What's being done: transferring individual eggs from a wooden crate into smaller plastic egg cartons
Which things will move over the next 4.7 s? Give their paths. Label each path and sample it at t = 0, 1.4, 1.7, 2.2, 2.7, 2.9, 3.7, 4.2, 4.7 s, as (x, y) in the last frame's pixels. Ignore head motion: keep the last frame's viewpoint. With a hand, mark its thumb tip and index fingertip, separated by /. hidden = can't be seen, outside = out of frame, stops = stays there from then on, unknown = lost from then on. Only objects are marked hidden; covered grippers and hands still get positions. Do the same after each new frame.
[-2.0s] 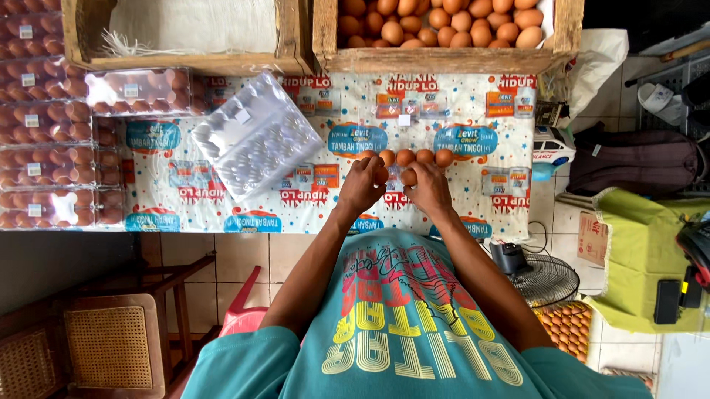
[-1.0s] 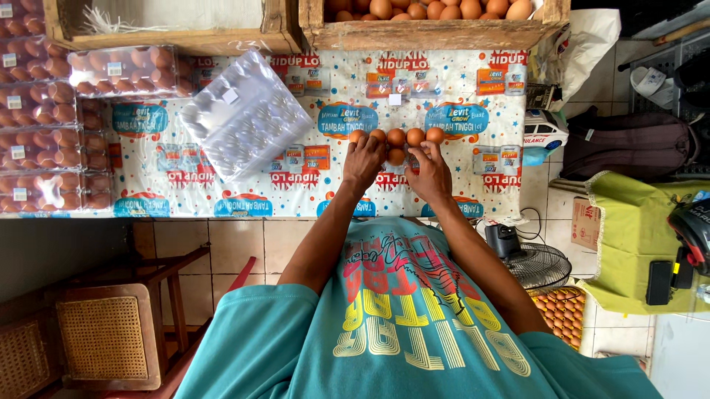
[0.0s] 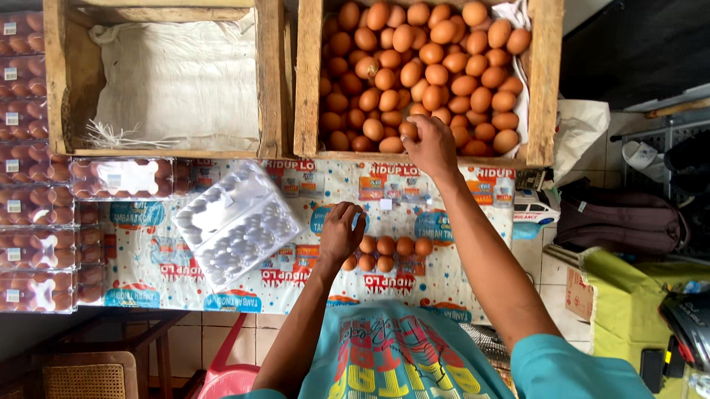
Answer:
brown egg: (409, 130) (434, 146) (435, 223) (422, 266) (420, 269) (417, 264) stops
brown egg: hidden (376, 105) (384, 179) (399, 267) stops
left hand: (364, 215)/(362, 213) (380, 145)/(382, 117) (383, 185)/(393, 166) (400, 281)/(406, 257) (400, 256)/(406, 244) (400, 254)/(406, 248) (331, 235)/(326, 227) (336, 244)/(335, 241) (354, 249)/(335, 244)
right hand: (405, 136)/(409, 117) (424, 156)/(430, 135) (429, 227)/(434, 205) (420, 269)/(421, 250) (417, 275)/(425, 256) (422, 272)/(432, 255) (428, 221)/(440, 209) (427, 252)/(428, 249) (432, 246)/(438, 236)

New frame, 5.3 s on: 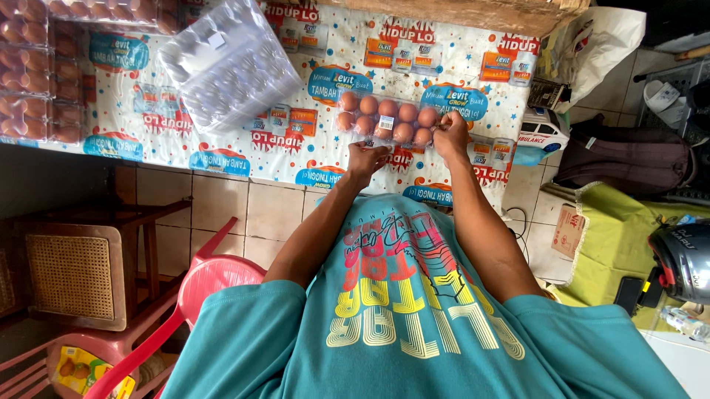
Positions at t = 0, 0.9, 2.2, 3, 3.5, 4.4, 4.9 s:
clear plastic egg carton: (387, 121) (382, 115) (384, 115) (381, 114) (382, 114) (386, 113) (316, 131)
left hand: (390, 149)/(366, 143) (409, 136)/(372, 132) (371, 132)/(349, 132) (350, 130)/(330, 126) (334, 115)/(333, 111) (354, 110)/(344, 113) (276, 140)/(267, 133)
right hand: (432, 131)/(440, 125) (413, 160)/(410, 138) (388, 161)/(385, 133) (364, 155)/(360, 128) (351, 153)/(345, 129) (415, 116)/(441, 96) (362, 127)/(378, 102)

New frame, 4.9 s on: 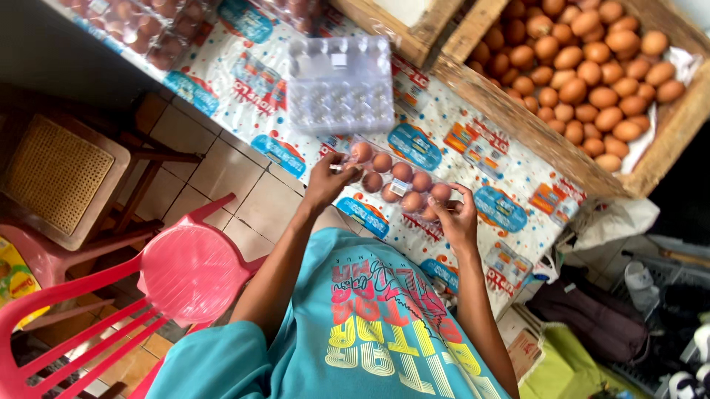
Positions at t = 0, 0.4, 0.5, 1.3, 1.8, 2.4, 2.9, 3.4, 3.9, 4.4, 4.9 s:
clear plastic egg carton: (399, 182) (252, 77) (238, 63) (230, 37) (254, 32) stops
stack of empty plastic cartons: (341, 85) (341, 85) (341, 85) (341, 85) (341, 85) (341, 85) (353, 88) (357, 93) (354, 92) (354, 93) (360, 69)
clear plastic egg carton: hidden hidden hidden hidden hidden hidden hidden hidden hidden (352, 96) (354, 70)
left hand: (359, 169)/(350, 158) (217, 60)/(219, 66) (211, 49)/(211, 58) (203, 28)/(200, 45) (230, 25)/(222, 35) (242, 29)/(232, 35) (270, 79)/(269, 79) (315, 135)/(300, 104) (320, 122)/(304, 104) (336, 138)/(307, 83) (326, 112)/(317, 73)
right hand: (433, 196)/(453, 182) (284, 108)/(310, 89) (272, 95)/(295, 76) (263, 68)/(285, 45) (289, 67)/(312, 53) (287, 63)/(315, 50) (305, 81)/(311, 62) (356, 138)/(363, 102) (356, 131)/(363, 97) (361, 99)/(369, 101) (358, 98)/(365, 109)

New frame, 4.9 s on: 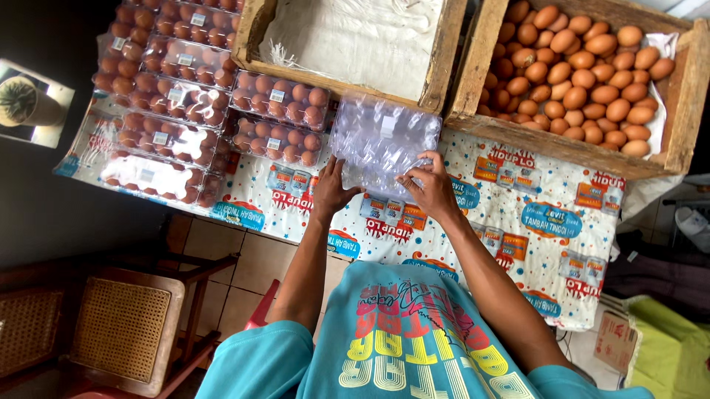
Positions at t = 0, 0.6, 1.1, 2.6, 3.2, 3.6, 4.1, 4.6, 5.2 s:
clear plastic egg carton: (388, 153) (459, 197) (503, 210) (501, 221) stops
brown egg: hidden hidden hidden (587, 98) (578, 205) (535, 239) (538, 235) stops
brown egg: hidden hidden hidden (509, 83) (548, 146) (521, 235) stops
left hand: (367, 191)/(347, 161) (401, 176)/(403, 162) (461, 204)/(461, 183) (511, 96)/(512, 83) (544, 157)/(553, 131) (514, 247)/(527, 230) (506, 235)/(511, 230) (526, 220)/(528, 207) (556, 115)/(561, 105)
right hand: (401, 175)/(409, 181) (469, 223)/(481, 211) (544, 232)/(558, 212) (574, 102)/(588, 84) (571, 211)/(585, 191) (533, 248)/(536, 227) (535, 251)/(541, 227) (590, 150)/(601, 135) (566, 89)/(580, 71)

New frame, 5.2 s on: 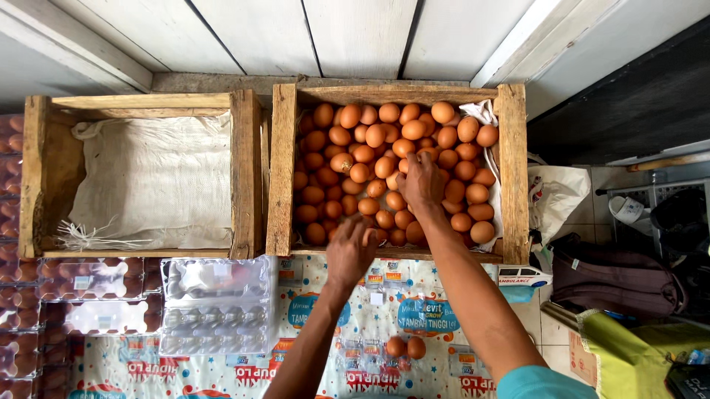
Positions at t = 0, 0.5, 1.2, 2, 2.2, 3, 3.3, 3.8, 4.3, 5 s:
clear plastic egg carton: (377, 332) (377, 332) (377, 332) (377, 332) (372, 330) (373, 312) (375, 296) stops
brown egg: (416, 348) (416, 348) (416, 348) (416, 348) (416, 348) (411, 323) (413, 306) stops
brown egg: (396, 347) (396, 347) (396, 347) hidden hidden (392, 320) (393, 305) stops
brown egg: (408, 166) (420, 188) (410, 316) (374, 337) (374, 333) (373, 316) (374, 302) stops
brown egg: hidden (359, 165) (353, 297) (355, 327) (354, 337) (354, 318) (355, 302) stops
left hand: (372, 232)/(373, 222) (356, 184)/(366, 167) (356, 307)/(355, 286) (352, 337)/(359, 319) (348, 355)/(344, 324) (345, 340)/(333, 307) (345, 322)/(335, 289) (339, 321)/(338, 299) (354, 264)/(366, 256) (375, 148)/(382, 136)
right hand: (400, 175)/(407, 155) (413, 197)/(421, 177) (405, 327)/(412, 301) (373, 350)/(366, 325) (375, 341)/(362, 319) (396, 331)/(416, 305) (399, 322)/(417, 294) (406, 313)/(418, 290) (416, 161)/(417, 138) (422, 169)/(415, 141)

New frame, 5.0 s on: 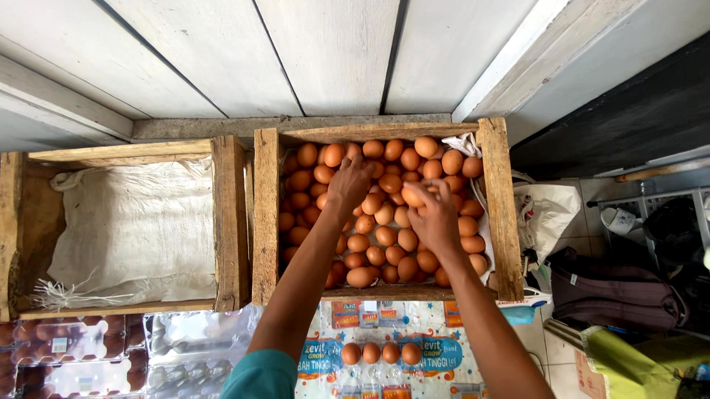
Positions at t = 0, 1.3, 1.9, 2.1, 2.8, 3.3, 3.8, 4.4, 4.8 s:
brown egg: (414, 195) outside (334, 366) (332, 376) (333, 369) (333, 369) (333, 369) (333, 369) hidden
brown egg: (362, 168) (334, 349) stops
brown egg: hidden hidden hidden hidden hidden (373, 199) (396, 242) (391, 368) (374, 364)
brown egg: hidden hidden hidden hidden hidden hidden (328, 231) (339, 334) (351, 357)
left hand: (364, 185)/(371, 172) (334, 346)/(343, 333) (328, 368)/(326, 354) (325, 368)/(325, 356) (330, 335)/(332, 327) (327, 275)/(327, 269) (331, 251)/(331, 231) (344, 347)/(340, 320) (352, 374)/(353, 353)
right hand: (413, 208)/(404, 182) outside (337, 376)/(332, 361) (335, 389)/(331, 364) (379, 272)/(385, 259) (364, 209)/(372, 185) (381, 249)/(391, 224) (384, 379)/(392, 352) (377, 375)/(370, 355)

